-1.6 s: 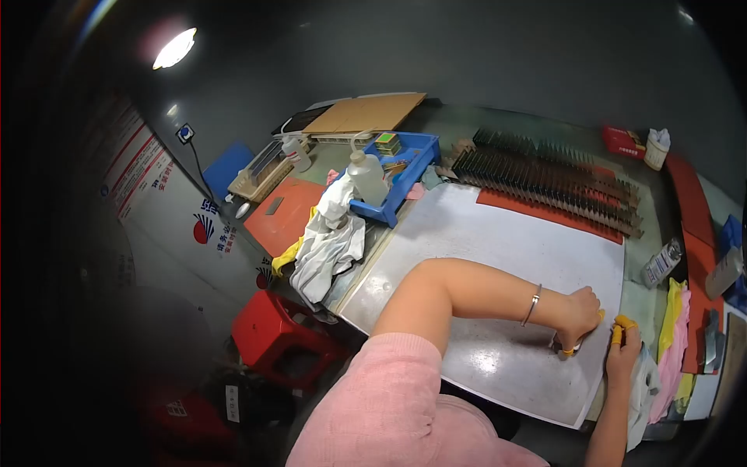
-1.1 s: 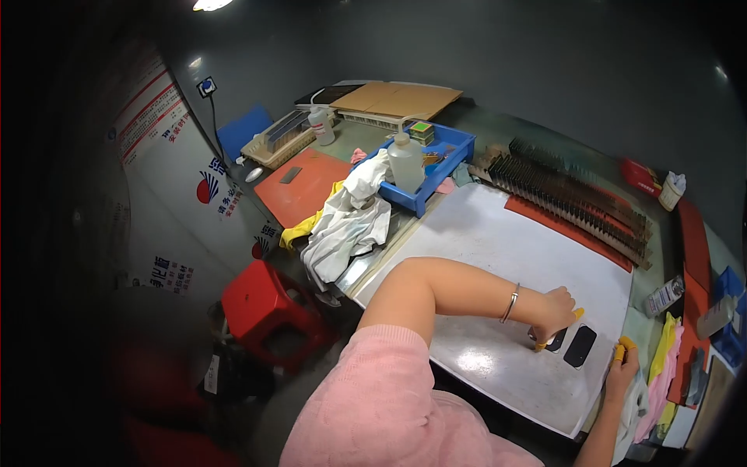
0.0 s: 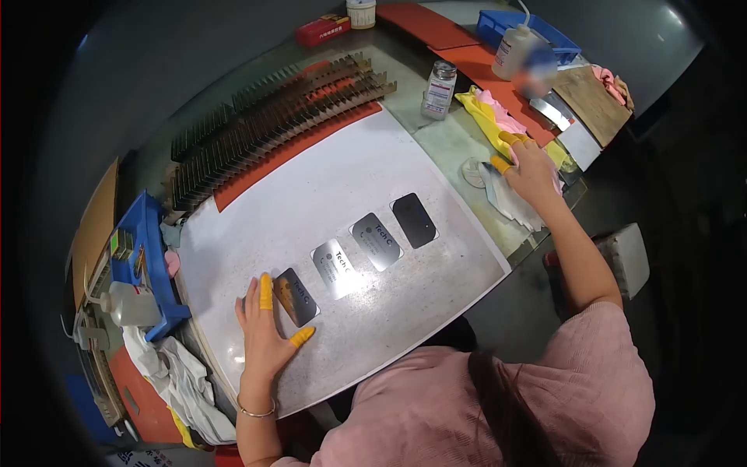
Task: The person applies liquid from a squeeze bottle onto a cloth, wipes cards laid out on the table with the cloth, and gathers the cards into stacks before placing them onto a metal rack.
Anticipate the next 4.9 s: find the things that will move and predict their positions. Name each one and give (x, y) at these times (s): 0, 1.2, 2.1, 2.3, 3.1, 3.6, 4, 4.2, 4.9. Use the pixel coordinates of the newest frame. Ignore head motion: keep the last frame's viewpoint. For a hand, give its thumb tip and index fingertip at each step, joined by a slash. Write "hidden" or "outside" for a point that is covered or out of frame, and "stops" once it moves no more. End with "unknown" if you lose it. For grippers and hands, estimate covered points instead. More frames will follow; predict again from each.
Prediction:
white cloth with round green pad: (509, 196) (375, 333) (429, 296) (369, 293) (167, 249) (151, 264) (147, 262) (144, 265) (382, 247)
left hand: (307, 330)/(266, 279) (346, 339)/(346, 322) (347, 374)/(312, 325) (258, 326)/(220, 292) (131, 302)/(108, 310) (135, 300)/(119, 303) (135, 300)/(122, 305) (136, 299)/(124, 305) (130, 303)/(120, 303)
right hand: (499, 160)/(505, 137) (361, 326)/(345, 293) (322, 345)/(324, 344) (268, 320)/(267, 309) (104, 222)/(103, 238) (92, 238)/(92, 257) (90, 239)/(85, 253) (89, 239)/(88, 257) (346, 187)/(325, 186)

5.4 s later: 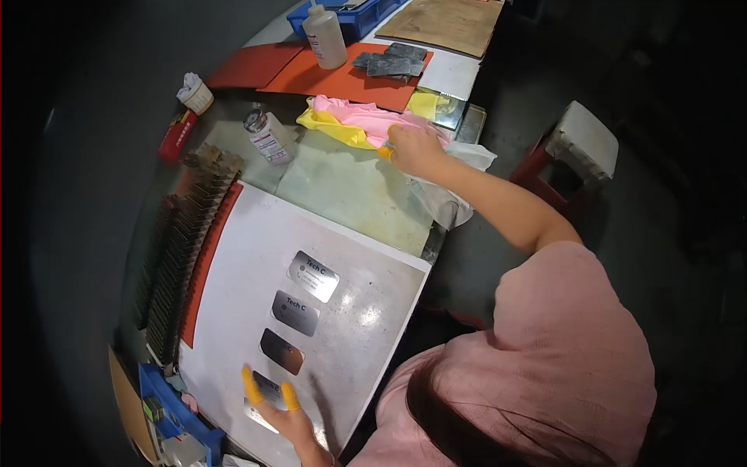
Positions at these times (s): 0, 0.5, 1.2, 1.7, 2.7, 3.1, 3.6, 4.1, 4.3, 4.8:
white cloth with round green pad: (449, 187) (407, 235) (355, 273) (382, 281) (342, 305) (353, 321) (374, 338) (322, 330) (324, 329) (345, 349)
left hand: (287, 382)/(247, 372) (367, 339)/(334, 318) (369, 332)/(340, 321) (374, 360)/(352, 354) (347, 362)/(322, 352) (350, 375)/(327, 365) (327, 399)/(297, 386) (335, 398)/(304, 387) (336, 401)/(307, 390) (317, 423)/(289, 415)
right hand: (388, 152)/(399, 142) (354, 216)/(358, 201) (299, 270)/(295, 259) (319, 289)/(322, 273) (275, 308)/(276, 294) (299, 324)/(299, 311) (315, 346)/(320, 330) (270, 352)/(265, 339) (286, 362)/(279, 351) (307, 384)/(306, 368)

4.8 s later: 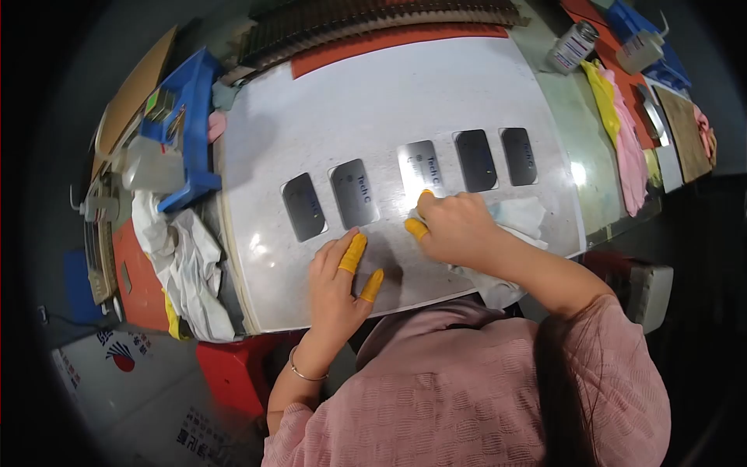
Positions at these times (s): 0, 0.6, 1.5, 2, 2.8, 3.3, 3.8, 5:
metal Tech C card: (519, 156) (519, 156) (519, 156) (519, 156) (537, 177) (525, 160) stops
metal Tech C card: (476, 160) (476, 160) (476, 160) (476, 160) (476, 160) (476, 160) (492, 158) (475, 161)
white cloth with round green pad: (504, 239) (418, 219) (372, 224) (404, 221) (600, 238) stops
left hand: (376, 275)/(362, 241) (377, 278)/(354, 248) (325, 283)/(304, 259) (290, 267)/(254, 241) (548, 195)/(548, 142) (489, 205)/(477, 126) (506, 193)/(499, 110) (379, 229)/(371, 148)
right hand: (419, 229)/(432, 215) (343, 185)/(354, 173) (282, 190)/(293, 176) (312, 252)/(317, 244) (622, 185)/(614, 183) stops

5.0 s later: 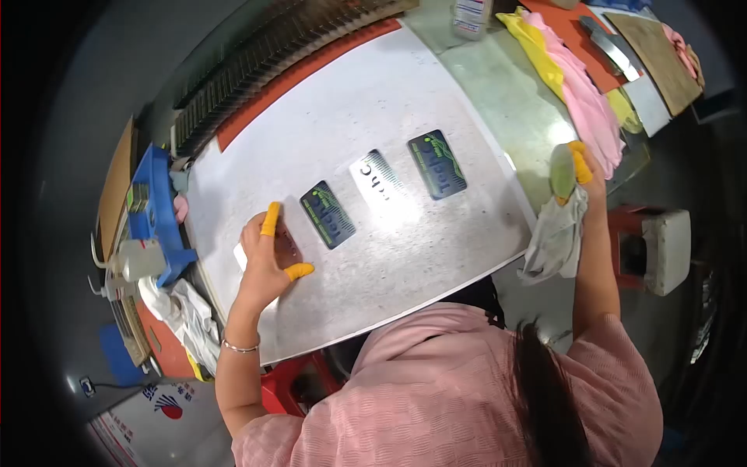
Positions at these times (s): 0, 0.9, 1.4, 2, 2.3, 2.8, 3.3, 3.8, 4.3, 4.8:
metal Tech C card: (242, 256) (263, 264) (248, 262) stops
white cloth with round green pad: (557, 224) (567, 219) (571, 216) (568, 221) (554, 232) (411, 218) (392, 210) (370, 300) (369, 296) (321, 289)
left hand: (310, 271)/(276, 207) (275, 294)/(234, 240) (254, 289)/(219, 243) (222, 271)/(205, 252) (226, 273)/(209, 258) (376, 285)/(348, 260) (379, 293)/(346, 259) (336, 322)/(314, 296) (337, 318)/(316, 295) (283, 317)/(258, 297)
right hand: (571, 153)/(558, 145) (585, 148)/(573, 140) (586, 143)/(574, 143) (577, 157)/(565, 149) (557, 148)/(550, 136) (318, 201)/(321, 186) (309, 170)/(316, 158) (342, 288)/(341, 272) (338, 285)/(341, 270) (260, 271)/(264, 259)

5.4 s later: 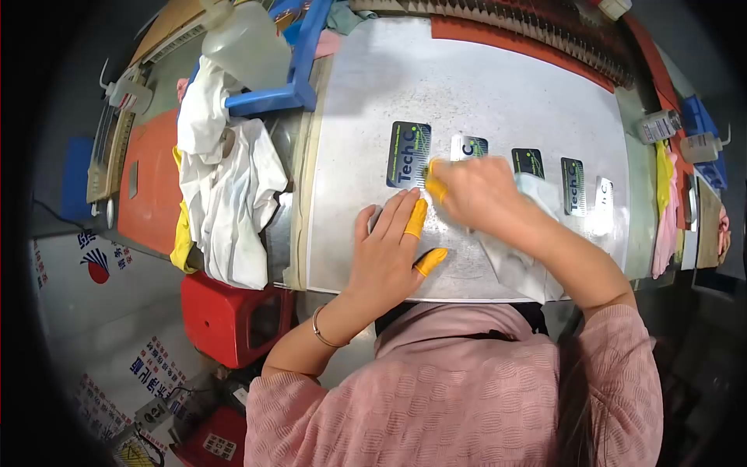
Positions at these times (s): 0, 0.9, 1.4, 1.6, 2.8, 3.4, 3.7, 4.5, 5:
white cloth with round green pad: (522, 248) (602, 289) (601, 287) (599, 287) (601, 288) (585, 294) (589, 294) (489, 44) outside
left hand: (437, 252)/(418, 211) (441, 246)/(437, 204) (443, 246)/(441, 205) (442, 247)/(441, 205) (536, 214)/(545, 146) (595, 226)/(603, 167) (584, 225)/(598, 183) (276, 42)/(215, 45) (272, 43)/(229, 49)
right hand: (440, 187)/(447, 179) (554, 280)/(558, 270) (556, 284)/(561, 272) (555, 286)/(560, 273) (565, 282)/(567, 271) (557, 284)/(561, 272) (564, 288)/(567, 276) outside outside

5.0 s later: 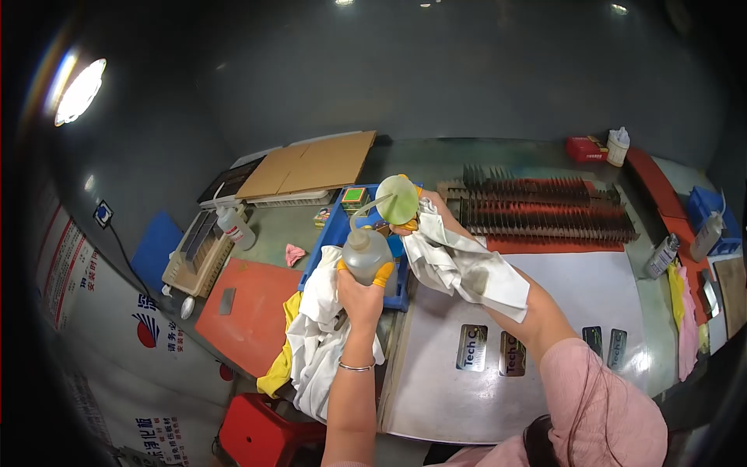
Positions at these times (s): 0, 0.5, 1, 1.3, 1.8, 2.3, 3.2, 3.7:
white cloth with round green pad: (444, 248) (457, 251) (658, 363) (679, 385) (675, 382) (633, 379) (629, 407) (605, 394)
large translucent squeeze bottle: (366, 256) (367, 257) (373, 260) (426, 274) stops
left hand: (389, 265)/(356, 257) (388, 267)/(356, 255) (408, 253)/(377, 245) (516, 304)/(485, 276) (606, 407)/(617, 382) (613, 403)/(614, 377) (582, 410)/(586, 381) (586, 405)/(579, 387)
right hand: (404, 198)/(394, 198) (398, 182)/(385, 199) (671, 305)/(661, 313) (696, 329)/(694, 331) (686, 333)/(689, 333) (622, 328)/(625, 322) (607, 378)/(615, 373) (588, 344)/(595, 338)

